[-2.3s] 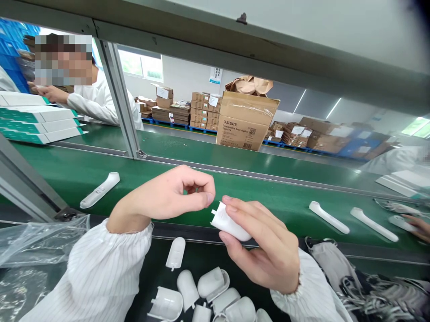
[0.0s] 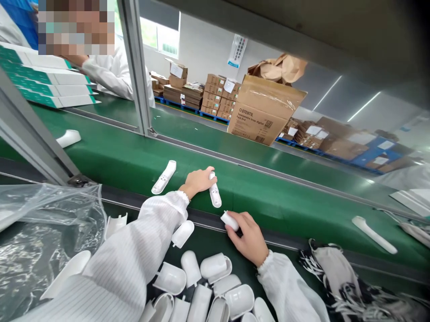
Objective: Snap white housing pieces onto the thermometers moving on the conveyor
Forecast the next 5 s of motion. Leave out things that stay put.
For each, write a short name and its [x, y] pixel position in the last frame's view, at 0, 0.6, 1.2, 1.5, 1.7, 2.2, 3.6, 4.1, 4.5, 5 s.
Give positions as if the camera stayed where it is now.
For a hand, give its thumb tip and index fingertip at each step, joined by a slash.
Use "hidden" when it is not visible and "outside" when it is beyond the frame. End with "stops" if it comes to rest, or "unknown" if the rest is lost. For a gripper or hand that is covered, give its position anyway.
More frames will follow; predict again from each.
white thermometer: [214, 191] [228, 198] [253, 202] stops
white thermometer: [164, 177] [164, 177] [191, 187] [198, 188] [202, 191] [213, 194] [279, 217] stops
white thermometer: [67, 139] [67, 139] [67, 139] [67, 139] [67, 139] [67, 139] [139, 176] [182, 187] [196, 188] [205, 189]
white plastic housing cover: [230, 221] [232, 208] hidden hidden hidden hidden hidden hidden hidden hidden
white plastic housing cover: [183, 233] [183, 233] [183, 233] [183, 233] [196, 252] [227, 196] hidden hidden hidden hidden
white plastic housing cover: [214, 266] [214, 266] [214, 266] [214, 266] [214, 266] [214, 266] [213, 270] [227, 215] [193, 200] [199, 194]
left hand: [216, 178]/[212, 173] [227, 182]/[221, 179] [217, 164]/[212, 154] [207, 174]/[205, 173] [211, 175]/[207, 175] [219, 177]/[215, 178] [156, 159]/[148, 155] [180, 165]/[174, 168] [188, 168]/[182, 170] [199, 171]/[194, 171]
right hand: [230, 225]/[227, 214] [230, 212]/[227, 199] [213, 223]/[210, 213] [204, 232]/[201, 225] [198, 239]/[190, 229] [233, 200]/[226, 189] [221, 253]/[214, 256] [230, 208]/[223, 203] [194, 201]/[187, 192] [198, 200]/[194, 193]

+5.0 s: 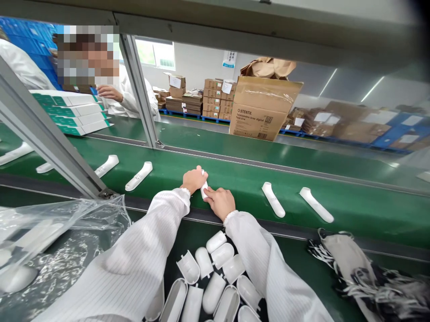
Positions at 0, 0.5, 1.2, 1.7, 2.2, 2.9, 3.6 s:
white thermometer: [204, 189] [350, 216] stops
white thermometer: [139, 176] [160, 180] [196, 186] [205, 191] [218, 192] [312, 211] [312, 211]
white thermometer: [106, 166] [106, 166] [106, 166] [106, 166] [106, 166] [159, 183] [213, 191]
white plastic housing cover: [216, 241] [220, 250] [212, 231] [211, 201] [216, 198] hidden hidden
white plastic housing cover: hidden hidden hidden [228, 236] [228, 236] [231, 234] [225, 203]
left hand: [205, 174]/[200, 174] [167, 164]/[160, 159] [193, 170]/[188, 174] [202, 172]/[197, 176] [210, 175]/[206, 177] [167, 163]/[159, 163] [202, 172]/[197, 176]
right hand: [206, 200]/[201, 194] [211, 240]/[211, 227] [215, 244]/[209, 239] [211, 204]/[209, 197] [216, 203]/[213, 194] [232, 228]/[226, 221] [231, 199]/[224, 193]

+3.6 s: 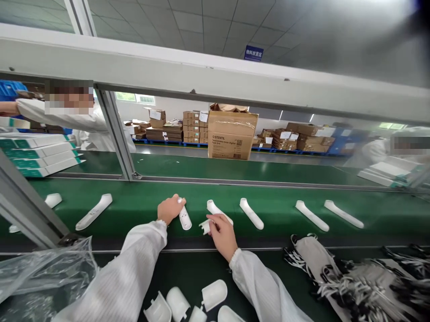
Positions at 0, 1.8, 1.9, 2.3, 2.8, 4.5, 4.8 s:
white thermometer: [183, 216] [207, 211] stops
white thermometer: [94, 212] [133, 214] [138, 214] [165, 219] [177, 214] [206, 218] [206, 218]
white thermometer: [48, 203] [48, 203] [48, 203] [48, 203] [48, 203] [142, 216] [160, 215]
white plastic housing cover: [214, 294] [211, 297] [211, 291] [205, 236] [191, 222] hidden hidden
left hand: [183, 199]/[178, 203] [146, 197]/[137, 195] [154, 198]/[150, 196] [177, 195]/[172, 200] [184, 197]/[181, 203] [160, 196]/[155, 202] [171, 197]/[168, 204]
right hand: [211, 221]/[204, 217] [209, 300]/[204, 286] [208, 289]/[206, 287] [212, 232]/[201, 227] [190, 228]/[183, 219] [199, 306]/[196, 303] [221, 293]/[204, 291]

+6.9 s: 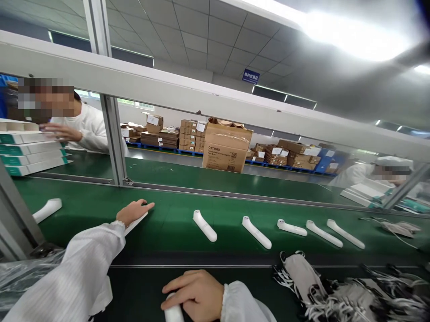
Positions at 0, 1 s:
white thermometer: [134, 222] [161, 225]
white plastic housing cover: [173, 310] [171, 237]
left hand: [155, 203]/[147, 205] [164, 208]/[163, 214]
right hand: [182, 305]/[158, 316] [169, 243]/[170, 234]

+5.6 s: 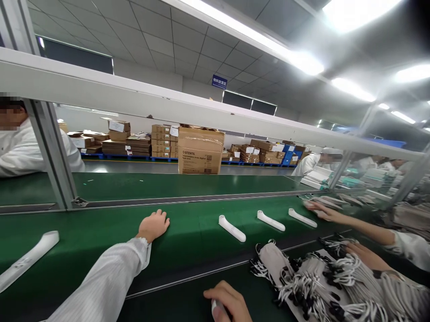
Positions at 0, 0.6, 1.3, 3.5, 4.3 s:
white thermometer: hidden [157, 249] [177, 243] [257, 225] [257, 225]
white thermometer: [30, 259] [30, 259] [30, 259] [119, 252] [145, 249]
white plastic housing cover: [216, 309] [181, 237] [185, 251] hidden hidden
left hand: [168, 217]/[165, 218] [168, 225]/[171, 227] [176, 219]/[177, 223] [153, 222]/[155, 224] [169, 220]/[170, 223]
right hand: [214, 299]/[203, 291] [185, 232]/[183, 230] [189, 260]/[179, 245] unknown

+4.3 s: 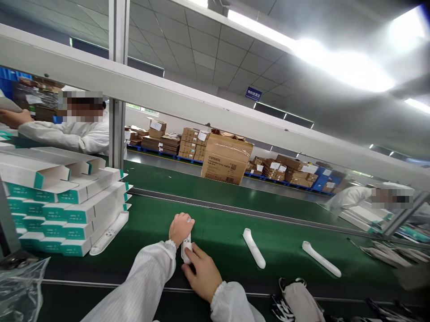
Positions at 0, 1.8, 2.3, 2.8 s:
white thermometer: [186, 246] [231, 246] stops
left hand: [191, 220]/[191, 223] [189, 222]/[181, 208] [185, 220]/[183, 218] [185, 224]/[187, 223]

